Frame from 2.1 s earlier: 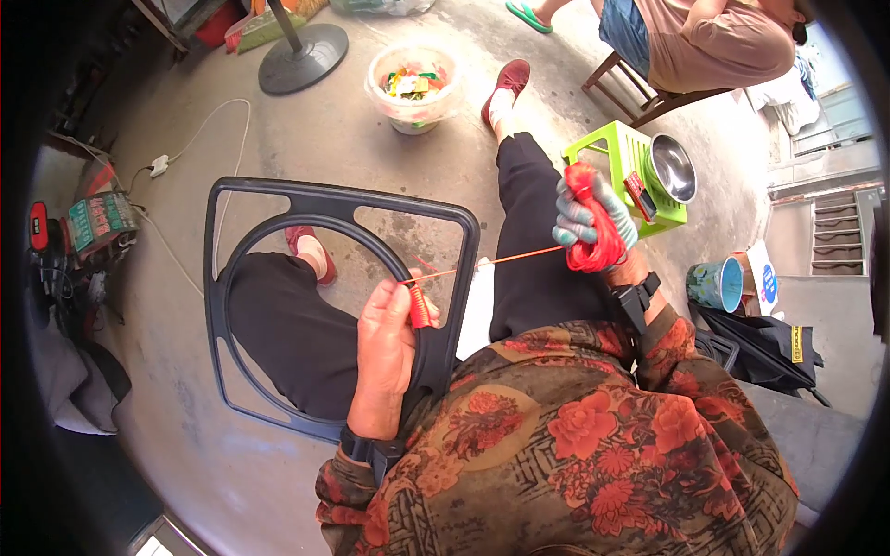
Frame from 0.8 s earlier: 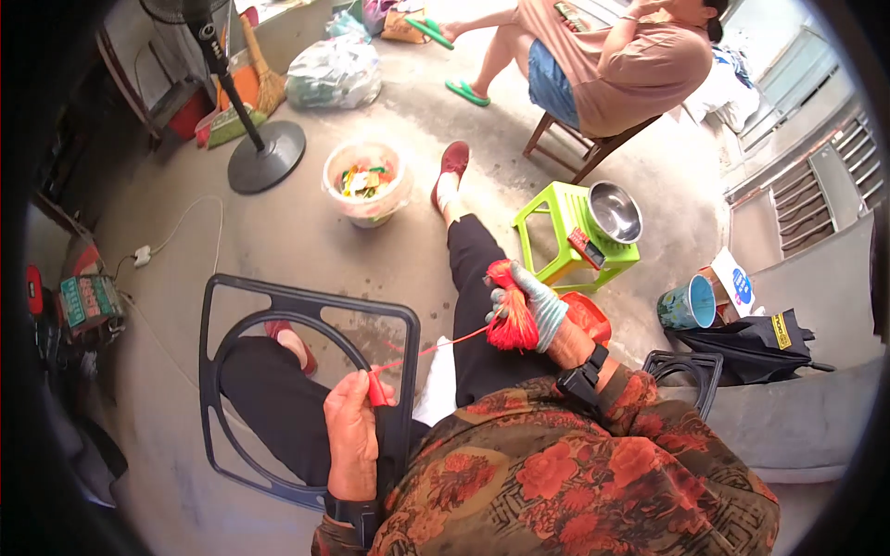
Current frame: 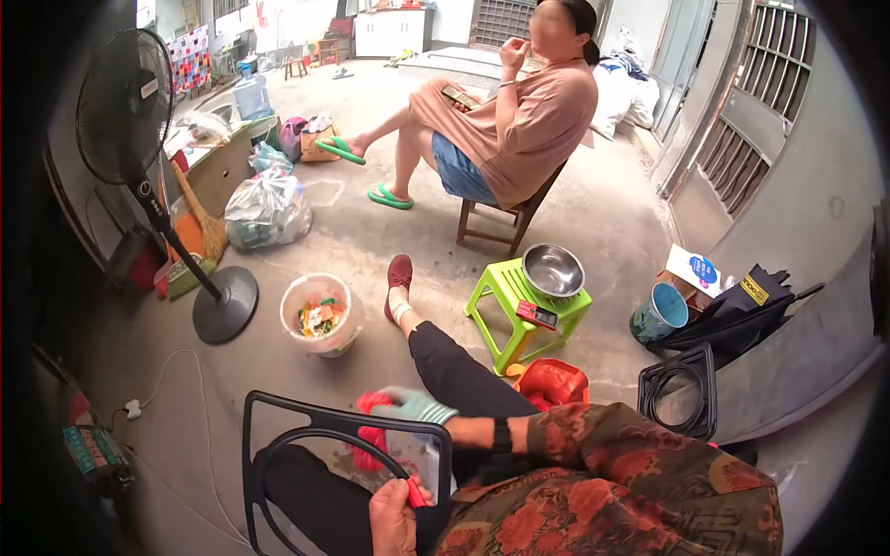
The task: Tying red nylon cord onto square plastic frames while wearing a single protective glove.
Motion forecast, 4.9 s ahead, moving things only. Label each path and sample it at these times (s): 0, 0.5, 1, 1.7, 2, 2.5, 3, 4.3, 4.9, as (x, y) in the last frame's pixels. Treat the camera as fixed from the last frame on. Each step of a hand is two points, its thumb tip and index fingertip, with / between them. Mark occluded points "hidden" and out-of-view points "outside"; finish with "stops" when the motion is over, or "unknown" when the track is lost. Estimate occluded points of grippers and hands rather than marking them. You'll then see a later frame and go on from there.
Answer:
black square plastic frame: (343, 489) (339, 487) (331, 500) (329, 510) (334, 490) (329, 502) (323, 508) (333, 505) (331, 510)
red nylon cord bundle: (371, 431) (407, 465) (477, 369) (438, 393) (355, 476) (402, 474) (480, 410) (363, 491) (410, 463)
left hand: (396, 481)/(408, 481) (397, 480)/(403, 471) (383, 481)/(398, 481) (383, 489)/(391, 490) (406, 475)/(414, 477) (385, 488)/(392, 481) (370, 487)/(380, 481) (392, 489)/(402, 484) (388, 486)/(400, 485)
right hand: (374, 408)/(369, 403) (389, 442)/(358, 453) (465, 342)/(452, 356) (425, 389)/(428, 366) (368, 434)/(367, 435) (385, 419)/(376, 424) (463, 376)/(450, 402) (350, 445)/(347, 456) (394, 450)/(386, 451)

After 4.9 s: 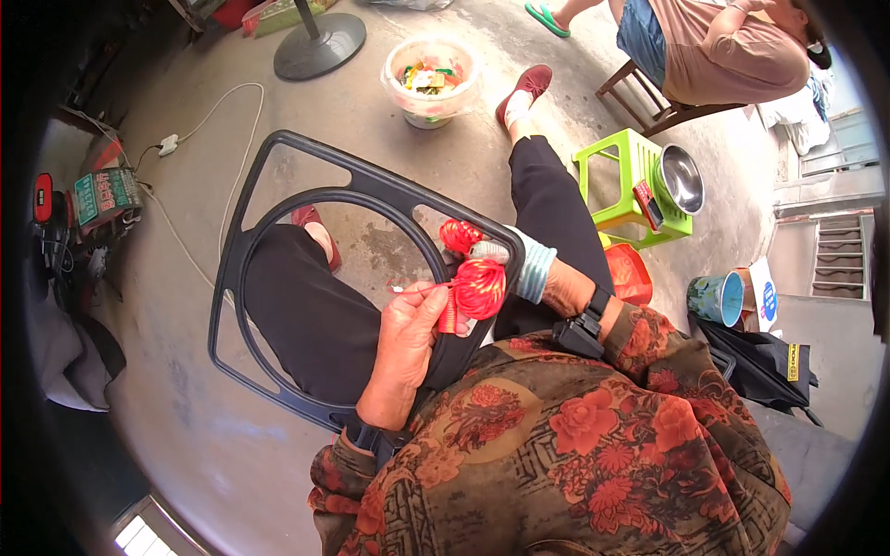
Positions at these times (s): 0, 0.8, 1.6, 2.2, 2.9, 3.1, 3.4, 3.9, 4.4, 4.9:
red nylon cord bundle: (474, 271) (569, 224) (459, 276) (456, 272) (540, 220) (449, 201) (448, 284) (456, 263) (602, 226) (499, 194)
left hand: (440, 286)/(452, 292) (413, 284)/(418, 292) (434, 289)/(441, 291) (428, 285)/(438, 290) (411, 281)/(416, 289) (437, 288)/(441, 298) (437, 294)/(441, 280) (425, 285)/(435, 286) (413, 283)/(424, 285) (450, 292)/(463, 300)
right hand: (467, 246)/(454, 244) (572, 180)/(557, 176) (452, 250)/(426, 239) (457, 244)/(433, 243) (530, 203)/(532, 191) (448, 186)/(455, 172) (436, 221)/(393, 247) (460, 257)/(449, 242) (614, 187)/(581, 193) (497, 192)/(507, 167)

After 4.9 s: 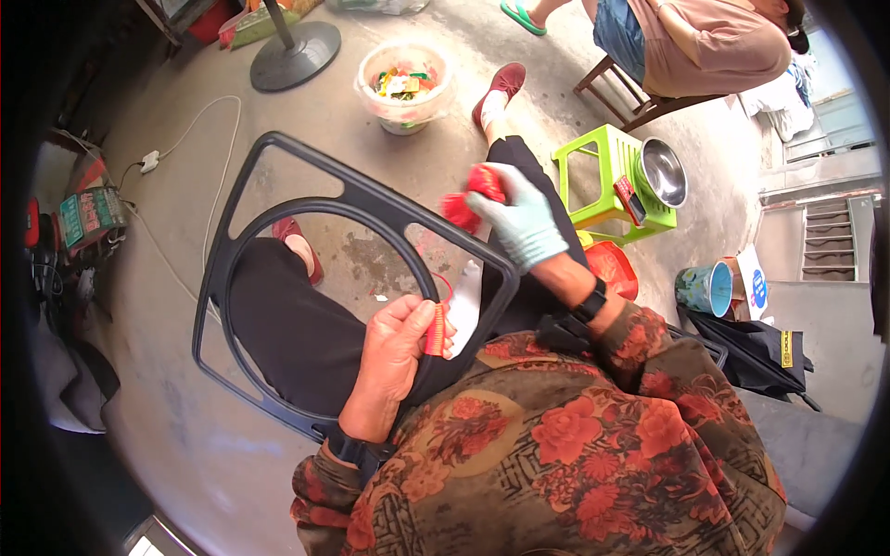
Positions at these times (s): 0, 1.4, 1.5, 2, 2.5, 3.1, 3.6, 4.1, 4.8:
black square plastic frame: (339, 295) (347, 315) (348, 312) (345, 302) (333, 305) (345, 316) (345, 303) (362, 288) (332, 304)
red nylon cord bundle: (473, 199) (452, 286) (467, 282) (590, 235) (556, 280) (586, 223) (619, 217) (421, 290) (509, 279)
left hand: (425, 303)/(440, 310) (427, 307)/(440, 311) (433, 305)/(446, 310) (437, 309)/(450, 320) (412, 301)/(419, 292) (418, 303)/(435, 294) (421, 299)/(439, 302) (455, 310)/(473, 314) (429, 301)/(442, 310)
right hand: (470, 197)/(480, 171) (447, 288)/(432, 275) (461, 266)/(453, 282) (598, 202)/(583, 211) (548, 242)/(525, 269) (613, 180)/(597, 181) (630, 173)/(613, 180) (454, 254)/(427, 291) (482, 266)/(474, 261)

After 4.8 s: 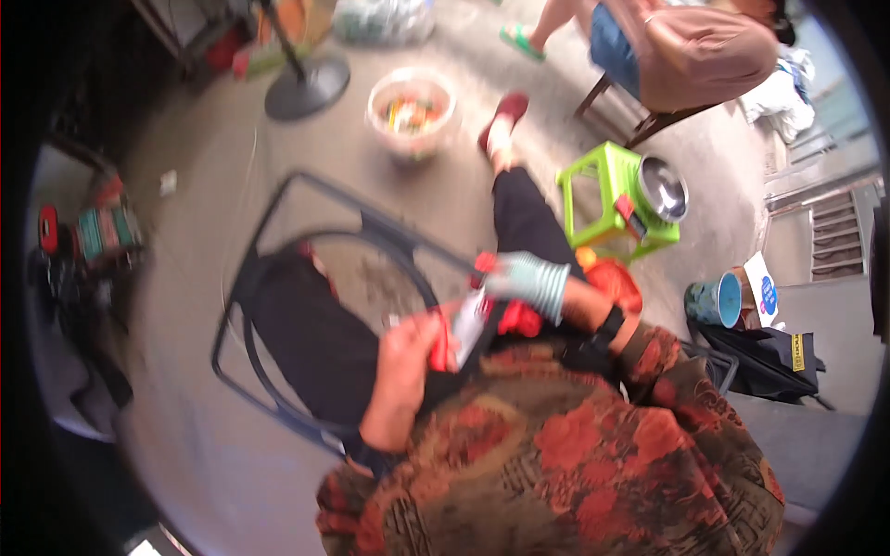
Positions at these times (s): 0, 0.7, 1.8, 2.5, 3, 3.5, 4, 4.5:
black square plastic frame: (345, 322) (344, 328) (348, 319) (352, 322) (349, 330) (345, 329) (346, 331) (367, 323)
red nylon cord bundle: (509, 299) (633, 258) (464, 332) (460, 323) (452, 319) (516, 249) (608, 255) (382, 313)
left hand: (433, 320)/(447, 329) (409, 319)/(423, 325) (443, 327)/(449, 341) (435, 321)/(435, 329) (430, 321)/(437, 330) (419, 325)/(429, 329) (413, 320)/(418, 326) (436, 334)/(448, 341)
right hand: (484, 288)/(476, 284) (621, 244)/(630, 237) (461, 320)/(418, 283) (447, 303)/(434, 281) (446, 286)/(443, 281) (518, 223)/(500, 224) (611, 216)/(596, 226) (444, 281)/(423, 276)

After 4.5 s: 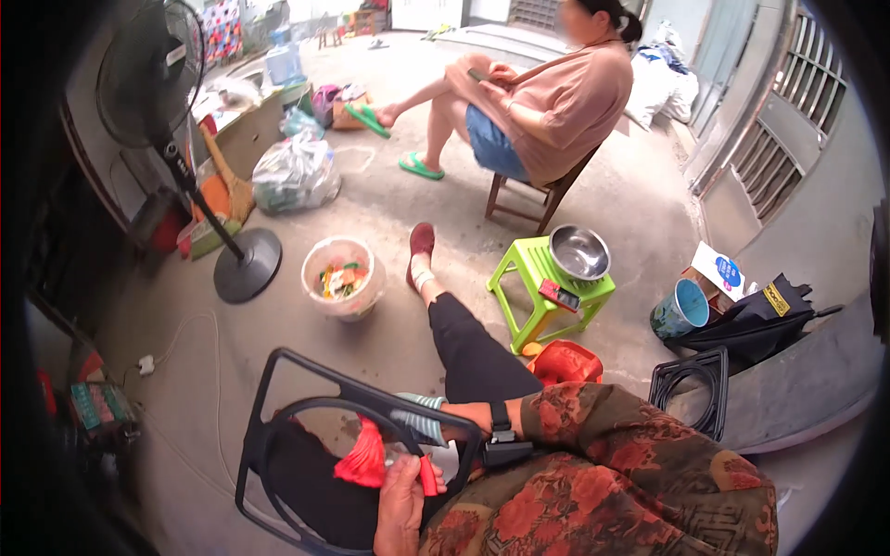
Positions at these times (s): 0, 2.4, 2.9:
red nylon cord bundle: (364, 453) (408, 425) (453, 442)
left hand: (411, 460)/(423, 462) (411, 456)/(415, 450) (393, 454)/(402, 458)
right hand: (408, 413)/(389, 414) (394, 411)/(383, 427) (430, 434)/(421, 433)

